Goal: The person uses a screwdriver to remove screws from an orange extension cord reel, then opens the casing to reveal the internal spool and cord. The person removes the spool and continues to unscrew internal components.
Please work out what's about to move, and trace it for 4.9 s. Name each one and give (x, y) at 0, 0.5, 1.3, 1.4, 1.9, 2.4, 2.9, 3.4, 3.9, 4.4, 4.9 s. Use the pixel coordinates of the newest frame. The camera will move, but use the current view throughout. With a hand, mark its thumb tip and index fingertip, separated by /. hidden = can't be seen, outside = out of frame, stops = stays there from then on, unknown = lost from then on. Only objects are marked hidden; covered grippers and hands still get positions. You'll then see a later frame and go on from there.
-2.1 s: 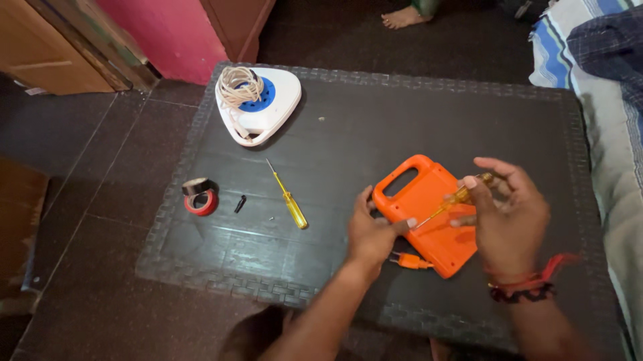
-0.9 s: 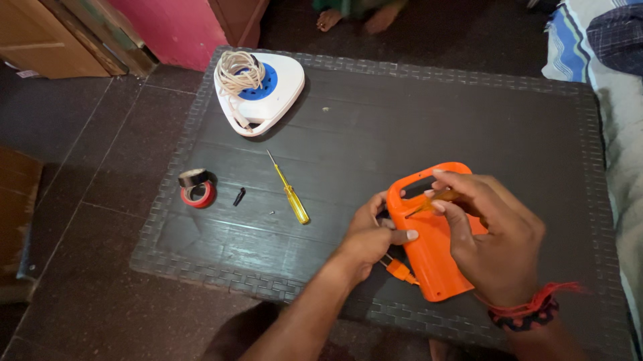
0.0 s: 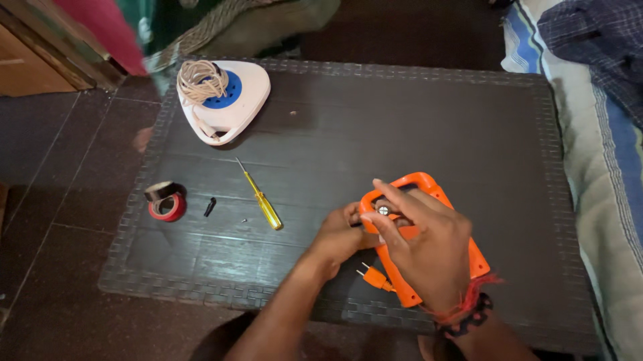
left hand: (381, 238)/(382, 212) (384, 237)/(384, 212) (383, 238)/(380, 211) (385, 237)/(382, 208) (385, 239)/(371, 211) (384, 244)/(372, 210) (383, 240)/(369, 212) (385, 238)/(380, 215) (383, 239)/(382, 216) (384, 239)/(381, 217) (385, 238)/(376, 211)
right hand: (369, 214)/(377, 186) (386, 214)/(372, 187) (392, 222)/(370, 194) (382, 219)/(374, 191) (399, 214)/(397, 191) (397, 217)/(397, 192) (370, 225)/(374, 206) (369, 219)/(375, 201) (378, 218)/(362, 187) (381, 213)/(372, 192) (377, 214)/(367, 193)

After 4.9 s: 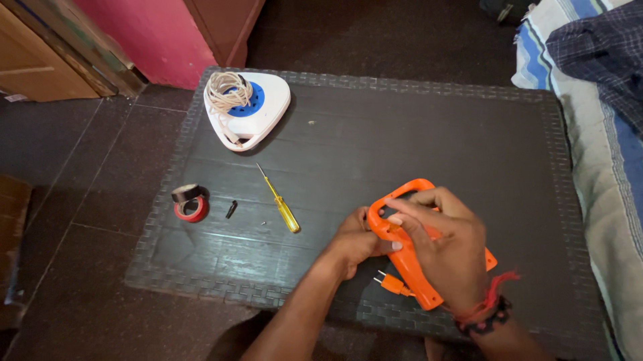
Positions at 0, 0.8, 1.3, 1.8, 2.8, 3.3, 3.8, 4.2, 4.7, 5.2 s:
amber-handled screwdriver: (396, 222) (396, 220) (395, 226) (400, 218) (407, 216) (416, 217) (397, 226) (389, 228) (396, 219) (390, 223)
right hand: (397, 218)/(388, 199) (400, 216)/(390, 197) (402, 223)/(385, 208) (402, 216)/(400, 195) (408, 220)/(407, 192) (418, 221)/(419, 196) (404, 234)/(394, 212) (400, 233)/(386, 210) (390, 217)/(396, 198) (400, 221)/(382, 205)

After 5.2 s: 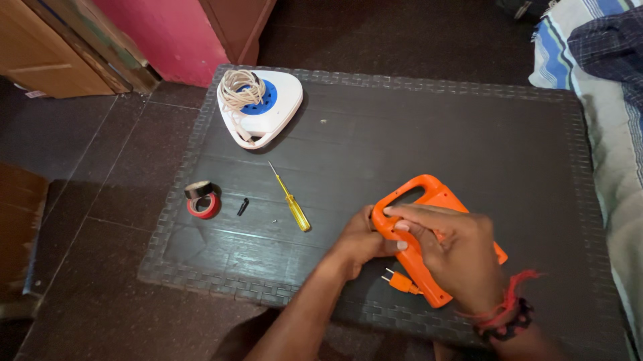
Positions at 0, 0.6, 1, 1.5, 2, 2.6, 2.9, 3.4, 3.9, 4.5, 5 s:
right hand: (413, 221)/(394, 205) (415, 216)/(409, 196) (420, 224)/(398, 203) (420, 217)/(411, 201) (413, 221)/(405, 201) (407, 228)/(402, 203) (424, 219)/(409, 198) (417, 217)/(408, 197) (407, 225)/(396, 207) (414, 226)/(399, 202) (425, 217)/(403, 197)

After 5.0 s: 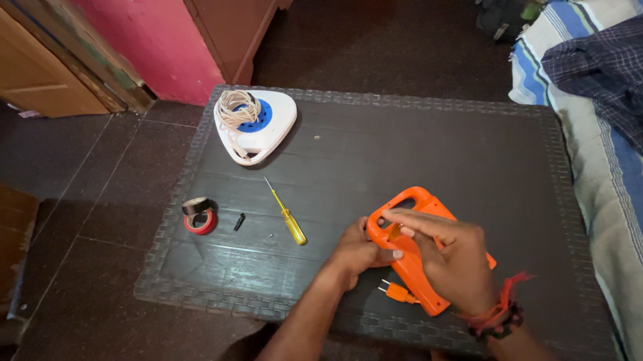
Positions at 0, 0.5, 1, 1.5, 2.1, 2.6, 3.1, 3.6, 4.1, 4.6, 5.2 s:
orange extension cord reel: (429, 250) (428, 249) (428, 247) (430, 249) (430, 249) (430, 250) (409, 241) (401, 242) (410, 250) (410, 238) (425, 241)
amber-handled screwdriver: (396, 231) (397, 227) (393, 228) (398, 227) (393, 228) (393, 227) (433, 236) (437, 242) (443, 218) (451, 230) (453, 221)
left hand: (399, 252)/(389, 226) (400, 249)/(389, 225) (398, 246)/(389, 226) (402, 249)/(391, 225) (398, 246)/(396, 227) (399, 251)/(397, 227) (374, 228)/(358, 197) (391, 235)/(368, 195) (379, 226)/(346, 243) (382, 234)/(368, 224) (387, 225)/(386, 203)
right hand: (412, 226)/(392, 208) (400, 227)/(395, 210) (390, 235)/(383, 213) (393, 225)/(398, 214) (384, 229)/(395, 219) (396, 226)/(388, 212) (453, 207)/(436, 197) (459, 221)/(451, 199) (454, 205)/(464, 186) (460, 209)/(471, 194) (468, 205)/(499, 183)

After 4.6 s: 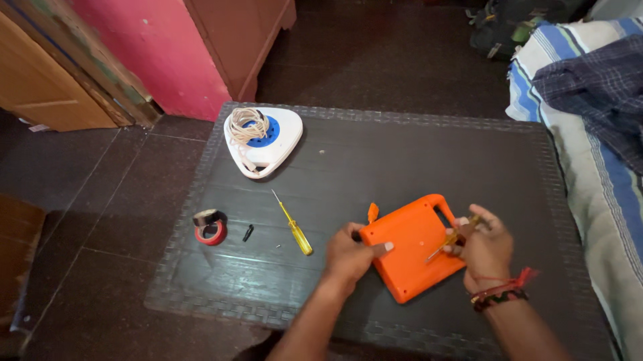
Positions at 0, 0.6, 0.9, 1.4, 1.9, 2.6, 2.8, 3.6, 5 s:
orange extension cord reel: (415, 248) (428, 250) (434, 251) (444, 258) (437, 261) (435, 256) (430, 262) (418, 266) (430, 264)
amber-handled screwdriver: (452, 239) (454, 229) (519, 213) (492, 208) (440, 216) (427, 215) (424, 225) (432, 220) (402, 228)
left hand: (388, 244)/(374, 235) (392, 236)/(390, 215) (394, 240)/(393, 218) (403, 247)/(401, 222) (408, 246)/(406, 223) (405, 243)/(403, 221) (400, 248)/(398, 227) (383, 249)/(379, 235) (396, 250)/(394, 226)
right hand: (460, 219)/(469, 205) (468, 214)/(494, 194) (542, 196)/(564, 183) (504, 199)/(521, 176) (446, 215)/(457, 191) (433, 211)/(442, 189) (428, 221)/(436, 200) (442, 211)/(453, 204) (398, 228)/(404, 213)

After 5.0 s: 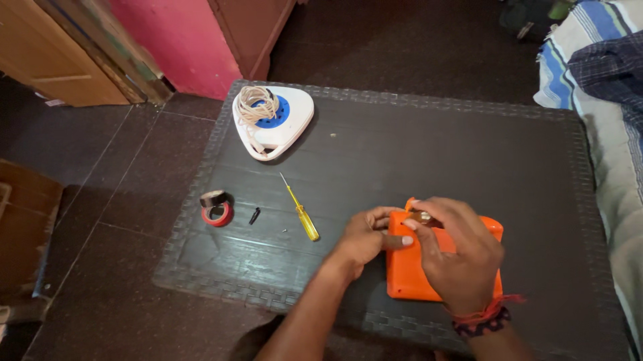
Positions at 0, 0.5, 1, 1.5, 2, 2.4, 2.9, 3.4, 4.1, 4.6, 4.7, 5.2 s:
orange extension cord reel: (444, 258) (454, 265) (456, 266) stops
left hand: (408, 240)/(408, 214) (414, 243)/(410, 228) (416, 245)/(412, 230) (416, 244)/(413, 231) (415, 244)/(411, 231) (415, 244)/(412, 229) (416, 245)/(413, 230) (415, 242)/(413, 228) (418, 243)/(414, 226) (418, 243)/(414, 226) (417, 241)/(411, 225) (417, 244)/(416, 227)
right hand: (413, 218)/(421, 201) (415, 217)/(416, 197) (419, 215)/(422, 199) (431, 217)/(421, 197) (421, 212)/(418, 193) (429, 213)/(417, 195) (420, 218)/(414, 199) (420, 216)/(412, 194) (425, 213)/(412, 193) (425, 214)/(414, 197) (426, 213)/(410, 192) (425, 209)/(411, 191)

